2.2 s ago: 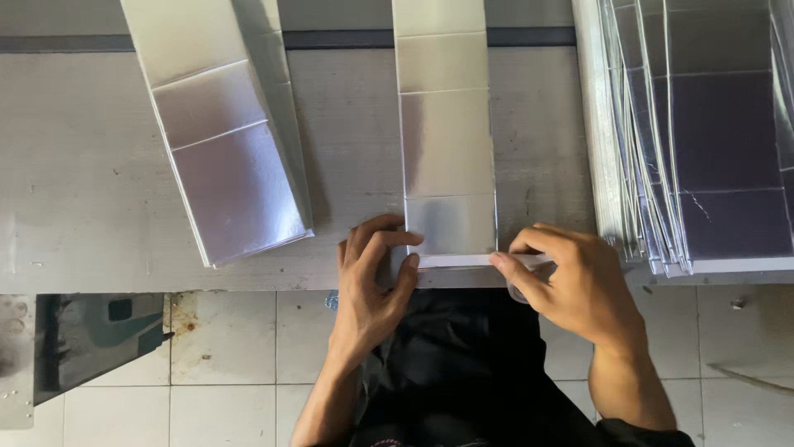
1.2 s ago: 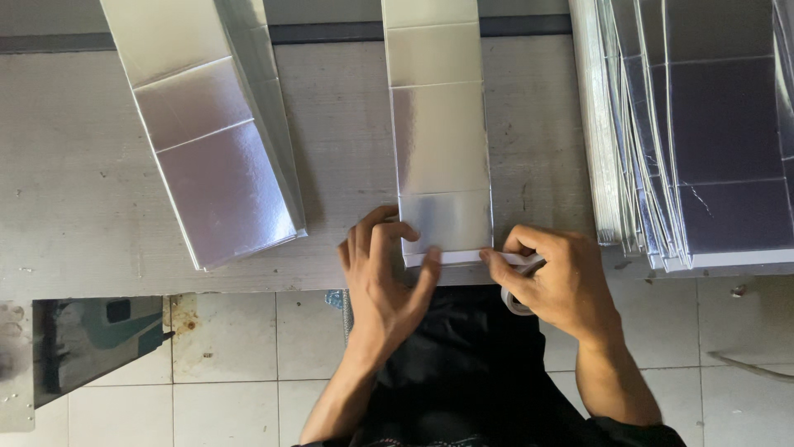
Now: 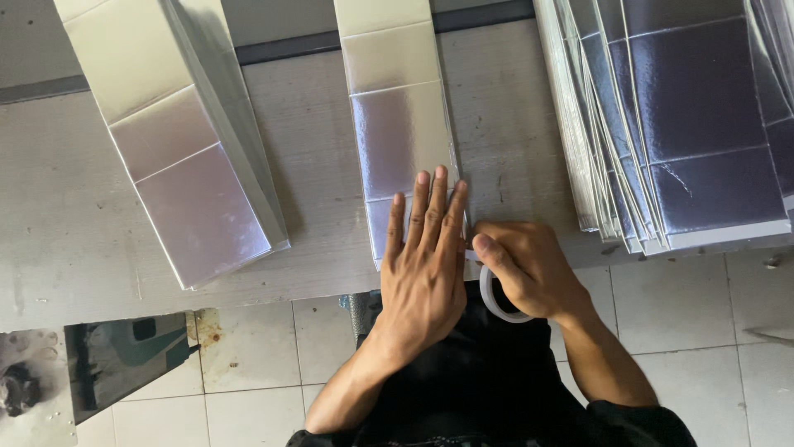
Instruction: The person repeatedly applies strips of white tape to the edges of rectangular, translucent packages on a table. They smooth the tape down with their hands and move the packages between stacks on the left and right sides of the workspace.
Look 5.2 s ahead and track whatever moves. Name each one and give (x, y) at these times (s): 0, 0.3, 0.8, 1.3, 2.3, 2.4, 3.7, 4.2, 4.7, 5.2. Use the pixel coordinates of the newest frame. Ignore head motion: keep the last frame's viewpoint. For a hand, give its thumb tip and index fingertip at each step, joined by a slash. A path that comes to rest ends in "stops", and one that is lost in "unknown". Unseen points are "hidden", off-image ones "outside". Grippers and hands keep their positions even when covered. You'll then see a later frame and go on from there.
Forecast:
roll of white tape: (506, 292) (523, 315) (511, 273) (512, 273) (520, 267) (518, 264) (439, 303) (436, 305) (455, 295) (473, 284)
creased silver package sheet: (398, 106) (398, 106) (397, 104) (396, 114) (689, 41) (692, 40) (675, 48) stops
left hand: (457, 245)/(464, 184) (465, 243)/(461, 188) (442, 266)/(446, 212) (432, 278)/(441, 235) outside (780, 224)/(781, 235) (380, 262)/(378, 242) (354, 259)/(377, 243) (372, 258)/(379, 238) (372, 258)/(383, 239)
right hand: (477, 230)/(499, 274) (503, 341)/(522, 320) (510, 221)/(492, 245) (507, 222)/(491, 244) (505, 226)/(512, 244) (500, 229)/(507, 242) (406, 268)/(416, 276) (395, 255)/(407, 267) (396, 254)/(409, 262) (415, 267)/(436, 234)

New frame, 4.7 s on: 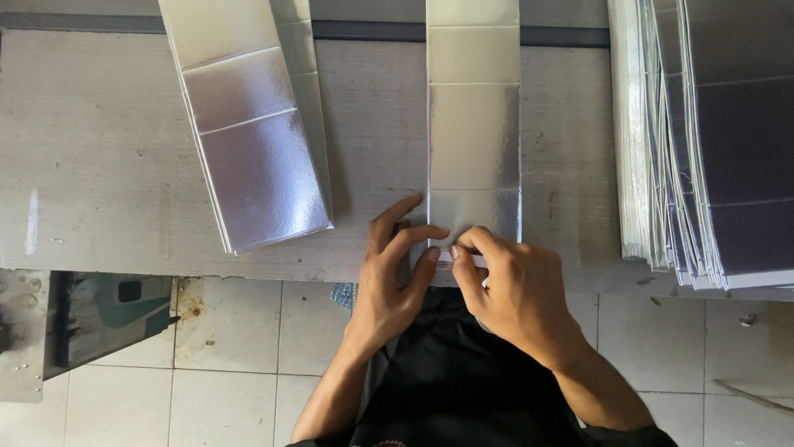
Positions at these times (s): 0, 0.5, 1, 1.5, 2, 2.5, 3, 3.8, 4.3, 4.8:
roll of white tape: (509, 299) (528, 292) (547, 284) (546, 289) (546, 295) (556, 302) (604, 319) (568, 282) (584, 278) (541, 289)
creased silver package sheet: (474, 103) (474, 103) (474, 103) (474, 103) (474, 103) (474, 103) (474, 103) (562, 47) (750, 87) (742, 88)
left hand: (432, 251)/(444, 232) (433, 251)/(450, 234) (436, 252)/(454, 233) (445, 251)/(463, 233) (441, 246)/(461, 233) (513, 249)/(543, 197) (521, 246)/(529, 191) (534, 233)/(599, 217) (754, 280)/outside (663, 317)/(716, 299)
right hand: (454, 251)/(464, 261) (470, 266)/(493, 238) (517, 258)/(530, 270) (509, 253)/(537, 272) (511, 254)/(540, 274) (536, 239)/(537, 279) (601, 341)/(587, 313) (565, 230)/(556, 254) (579, 231)/(571, 251) (638, 247)/(637, 202)

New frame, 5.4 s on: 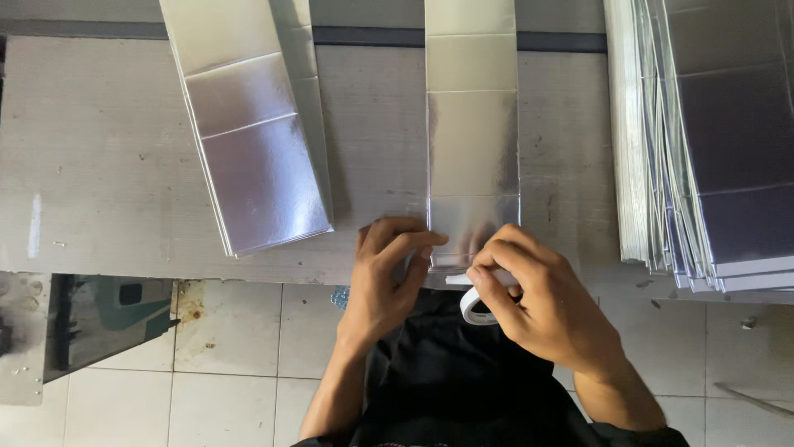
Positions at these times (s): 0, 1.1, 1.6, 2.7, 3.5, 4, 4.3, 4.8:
roll of white tape: (484, 303) (474, 297) hidden (541, 298) (549, 307) (550, 305) (550, 306) (570, 294)
left hand: (424, 252)/(444, 238) (423, 249)/(441, 238) (438, 258)/(441, 238) (440, 258)/(447, 240) (437, 251)/(455, 242) (496, 258)/(524, 190) (514, 255)/(525, 191) (503, 269)/(521, 210)
right hand: (472, 272)/(479, 284) (454, 256)/(462, 272) (457, 255)/(465, 273) (505, 261)/(531, 278) (507, 259)/(527, 277) (527, 244)/(526, 276) (530, 243)/(526, 273) (570, 237)/(554, 244)

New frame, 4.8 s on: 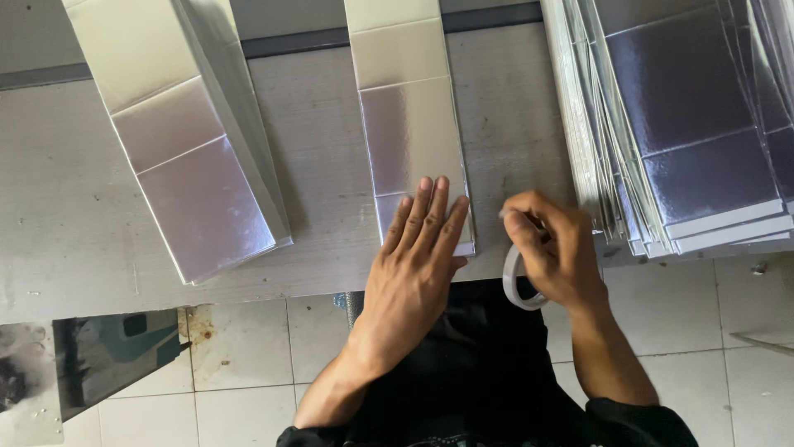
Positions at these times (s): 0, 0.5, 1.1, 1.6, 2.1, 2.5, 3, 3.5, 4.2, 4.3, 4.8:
roll of white tape: (524, 276) (528, 273) (522, 271) (513, 260) (516, 260) (459, 289) (427, 308) (423, 303) (484, 279) (494, 276) (499, 280)
creased silver package sheet: (407, 102) (407, 102) (408, 80) (658, 46) (688, 42) stops
left hand: (460, 259)/(462, 199) (476, 264)/(465, 193) (444, 244)/(449, 195) (781, 233)/outside (711, 310)/(750, 255) (362, 250)/(382, 229) (371, 255)/(386, 241) (379, 269)/(388, 239) (382, 273)/(390, 240) (382, 273)/(392, 241) (391, 269)/(398, 241)
right hand: (515, 218)/(504, 227) (498, 225)/(510, 149) (503, 217)/(490, 169) (502, 228)/(483, 184) (522, 217)/(516, 233) (446, 265)/(450, 274) (393, 263)/(405, 270) (388, 259)/(406, 266) (446, 259)/(467, 249) (462, 258)/(477, 247) (464, 251)/(491, 263)

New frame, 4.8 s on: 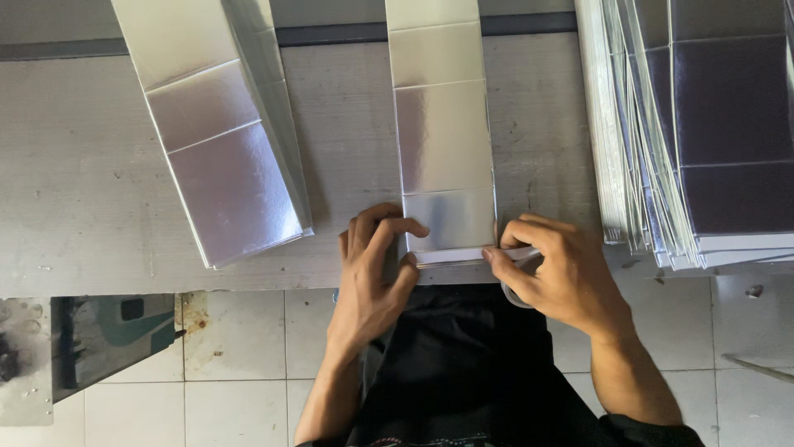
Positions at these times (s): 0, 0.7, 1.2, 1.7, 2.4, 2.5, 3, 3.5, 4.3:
roll of white tape: (522, 282) (532, 296) (534, 297) (569, 267) (574, 271) (575, 271) (572, 266) (569, 262) (500, 298)
creased silver package sheet: (440, 103) (440, 103) (440, 103) (440, 103) (442, 97) (437, 87) (740, 34) (738, 78) (738, 78)
left hand: (415, 265)/(425, 237) (432, 245)/(443, 216) (491, 248)/(504, 190) (491, 261)/(497, 187) (486, 268)/(486, 215) (471, 248)/(470, 201) (736, 321)/(763, 252) (724, 297)/(784, 261) (398, 242)/(410, 225)
right hand: (488, 251)/(514, 265) (491, 248)/(508, 264) (505, 241)/(517, 275) (565, 209)/(541, 236) (571, 208)/(559, 233) (571, 208)/(559, 235) (574, 211)/(554, 191) (568, 217)/(558, 230) (514, 263)/(469, 255)

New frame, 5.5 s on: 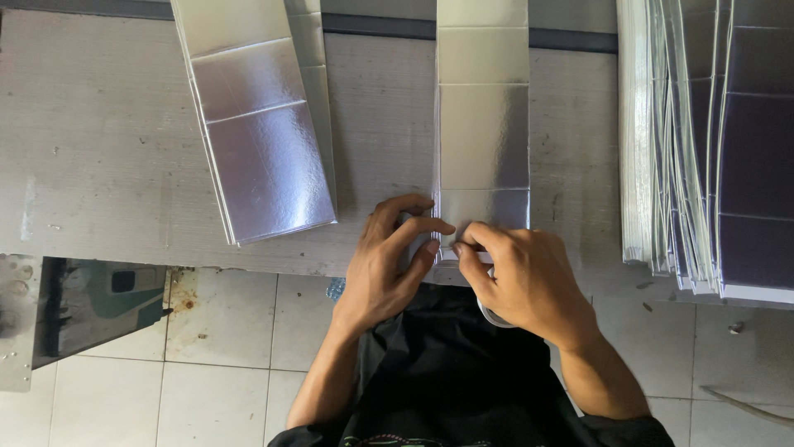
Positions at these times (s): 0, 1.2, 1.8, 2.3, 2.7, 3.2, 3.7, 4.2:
roll of white tape: (498, 307) (549, 286) (549, 294) (556, 299) (557, 303) (558, 309) (551, 311) (554, 299)
creased silver package sheet: (484, 103) (484, 103) (484, 103) (484, 103) (484, 103) (480, 109) (483, 116) (503, 116)
left hand: (435, 242)/(449, 229) (450, 251)/(456, 232) (502, 253)/(463, 226) (505, 241)/(527, 209) (532, 243)/(543, 189) (509, 268)/(513, 205) (497, 279)/(510, 230) (544, 283)/(542, 262)
right hand: (459, 248)/(473, 262) (523, 254)/(537, 261) (515, 255)/(537, 263) (530, 248)/(535, 265) (536, 254)/(542, 277) (550, 269)/(558, 293) (544, 265)/(556, 285) (560, 264)/(575, 271)

